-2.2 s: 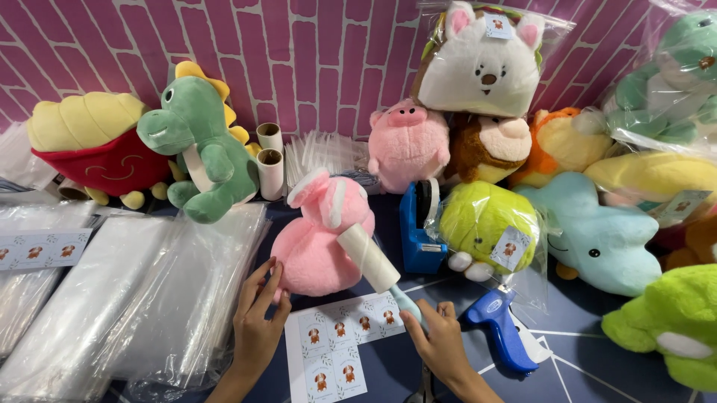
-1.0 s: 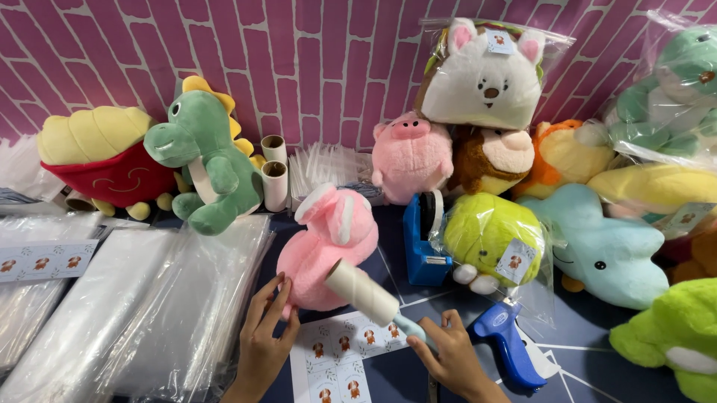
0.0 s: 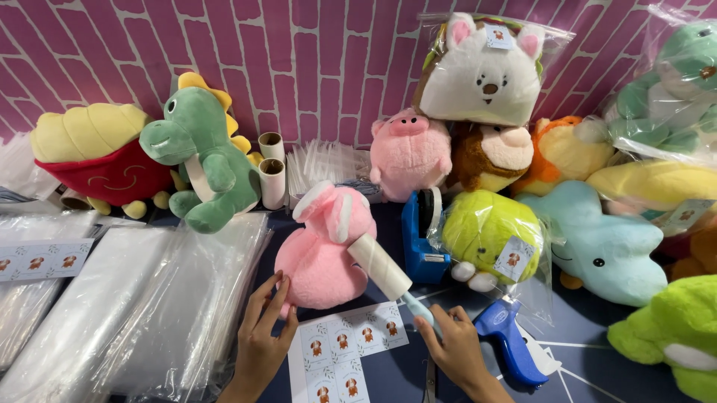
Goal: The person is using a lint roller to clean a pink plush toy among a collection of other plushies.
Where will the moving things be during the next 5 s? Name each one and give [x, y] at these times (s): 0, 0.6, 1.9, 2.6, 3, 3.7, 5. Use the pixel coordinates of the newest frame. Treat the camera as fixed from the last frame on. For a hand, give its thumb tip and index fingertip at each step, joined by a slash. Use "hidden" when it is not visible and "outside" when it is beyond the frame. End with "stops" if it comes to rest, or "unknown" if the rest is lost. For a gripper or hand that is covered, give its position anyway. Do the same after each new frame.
lint roller with light blue handle: [388, 276] [378, 283] [383, 279] [377, 286] [370, 296] [375, 286] [393, 266]
left hand: [291, 305]/[287, 280] [291, 305]/[289, 279] [298, 309]/[296, 285] [277, 301]/[277, 273] [274, 301]/[273, 271] [305, 308]/[289, 264] [302, 301]/[295, 271]
right hand: [418, 322]/[425, 323] [411, 327]/[419, 324] [410, 329]/[418, 329] [411, 330]/[418, 330] [408, 334]/[415, 331] [410, 327]/[415, 325] [418, 316]/[423, 315]

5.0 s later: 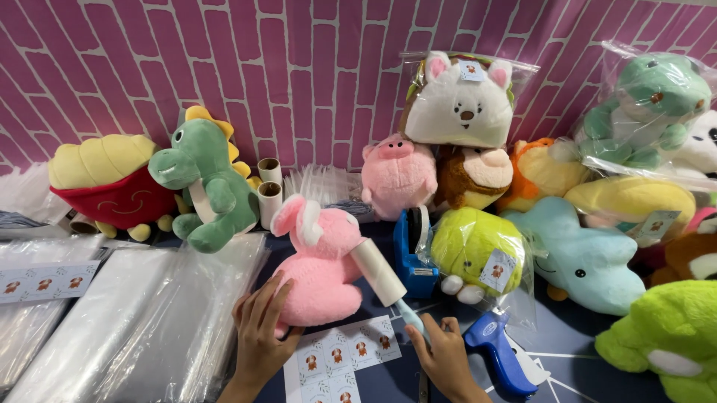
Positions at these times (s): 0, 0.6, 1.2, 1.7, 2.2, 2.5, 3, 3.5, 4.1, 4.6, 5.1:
lint roller with light blue handle: [385, 282] [359, 315] [382, 284] [367, 302] [392, 278] [393, 278] [372, 294] [380, 287] [361, 309] [355, 319] [371, 296]
left hand: [298, 316]/[290, 285] [296, 316]/[290, 287] [301, 316]/[288, 284] [299, 317]/[285, 282] [299, 312]/[282, 280] [300, 313]/[283, 281] [299, 315]/[283, 282] [299, 317]/[286, 284] [304, 320]/[288, 288] [310, 323]/[291, 292] [324, 341]/[299, 297]
right hand: [410, 330]/[415, 330] [394, 350]/[404, 345] [408, 332]/[415, 333] [400, 344]/[406, 333] [413, 327]/[415, 322] [413, 327]/[417, 322] [399, 340]/[407, 329] [404, 334]/[411, 325] [394, 352]/[398, 334] [392, 353]/[400, 339] [400, 340]/[411, 332]

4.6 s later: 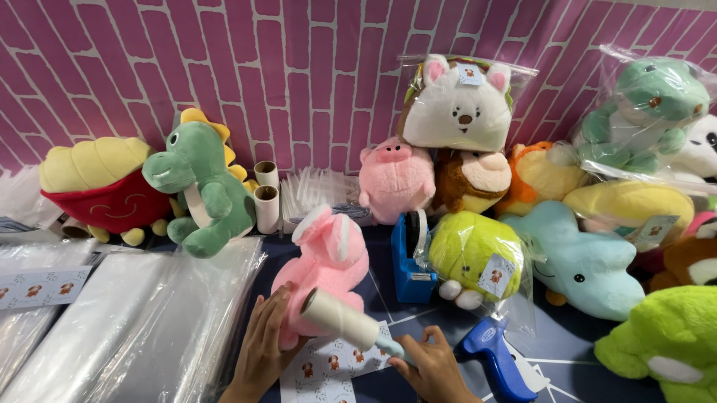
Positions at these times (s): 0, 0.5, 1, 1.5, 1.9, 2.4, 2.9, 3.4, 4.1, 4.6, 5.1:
lint roller with light blue handle: [353, 326] [369, 302] [367, 304] [364, 311] [369, 303] [367, 305] [359, 324] [355, 334] [373, 303] [361, 320] [353, 331]
left hand: [307, 330]/[288, 299] [322, 348]/[296, 304] [297, 334]/[298, 308] [308, 335]/[295, 307] [319, 345]/[292, 303] [316, 342]/[291, 303] [311, 334]/[293, 305] stops
right hand: [390, 361]/[398, 346] [399, 347]/[409, 338] [396, 350]/[406, 341] [396, 355]/[405, 342] [399, 348]/[408, 339] [398, 350]/[407, 339] [395, 363]/[401, 349] [393, 368]/[399, 352] [402, 349]/[414, 341] [397, 362]/[404, 349] [393, 367]/[398, 351]

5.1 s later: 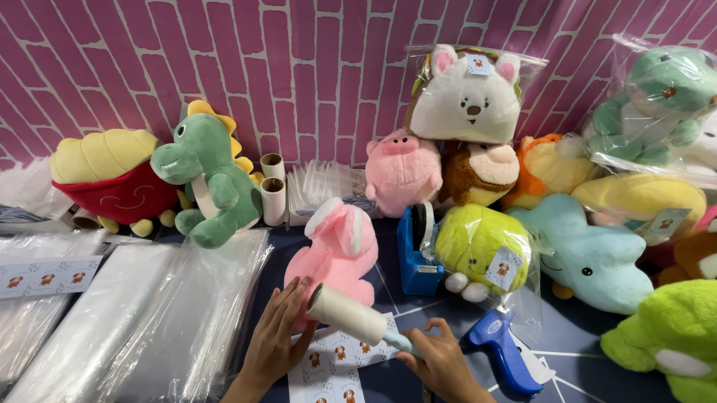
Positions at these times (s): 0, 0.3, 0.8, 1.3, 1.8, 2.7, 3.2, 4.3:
lint roller with light blue handle: [360, 320] [377, 293] [373, 301] [365, 316] [358, 321] [371, 298] [389, 280] [359, 318]
left hand: [314, 320]/[303, 289] [312, 320]/[302, 288] [313, 320]/[302, 288] [314, 319]/[301, 288] [316, 321]/[299, 289] [310, 315]/[295, 285] [299, 308]/[289, 284] [302, 309]/[291, 285]
right hand: [399, 355]/[403, 340] [408, 338]/[415, 327] [407, 344]/[413, 331] [404, 351]/[409, 340] [397, 353]/[405, 340] [402, 340]/[416, 337] [416, 328]/[425, 332] [395, 351]/[412, 348]

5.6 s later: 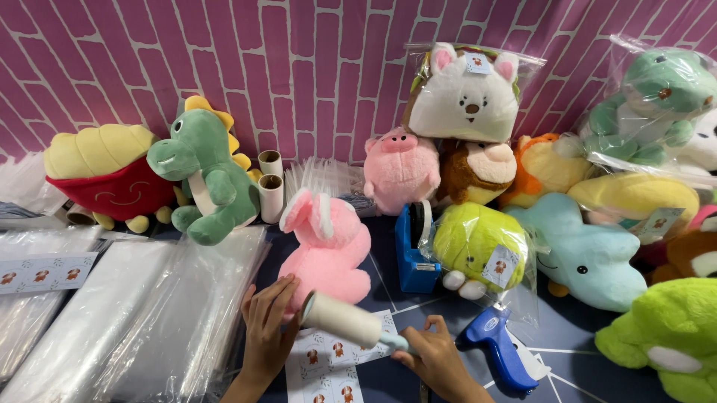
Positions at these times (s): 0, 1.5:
lint roller with light blue handle: [354, 325] [378, 285]
right hand: [395, 354]/[407, 348] [406, 330]/[418, 333]

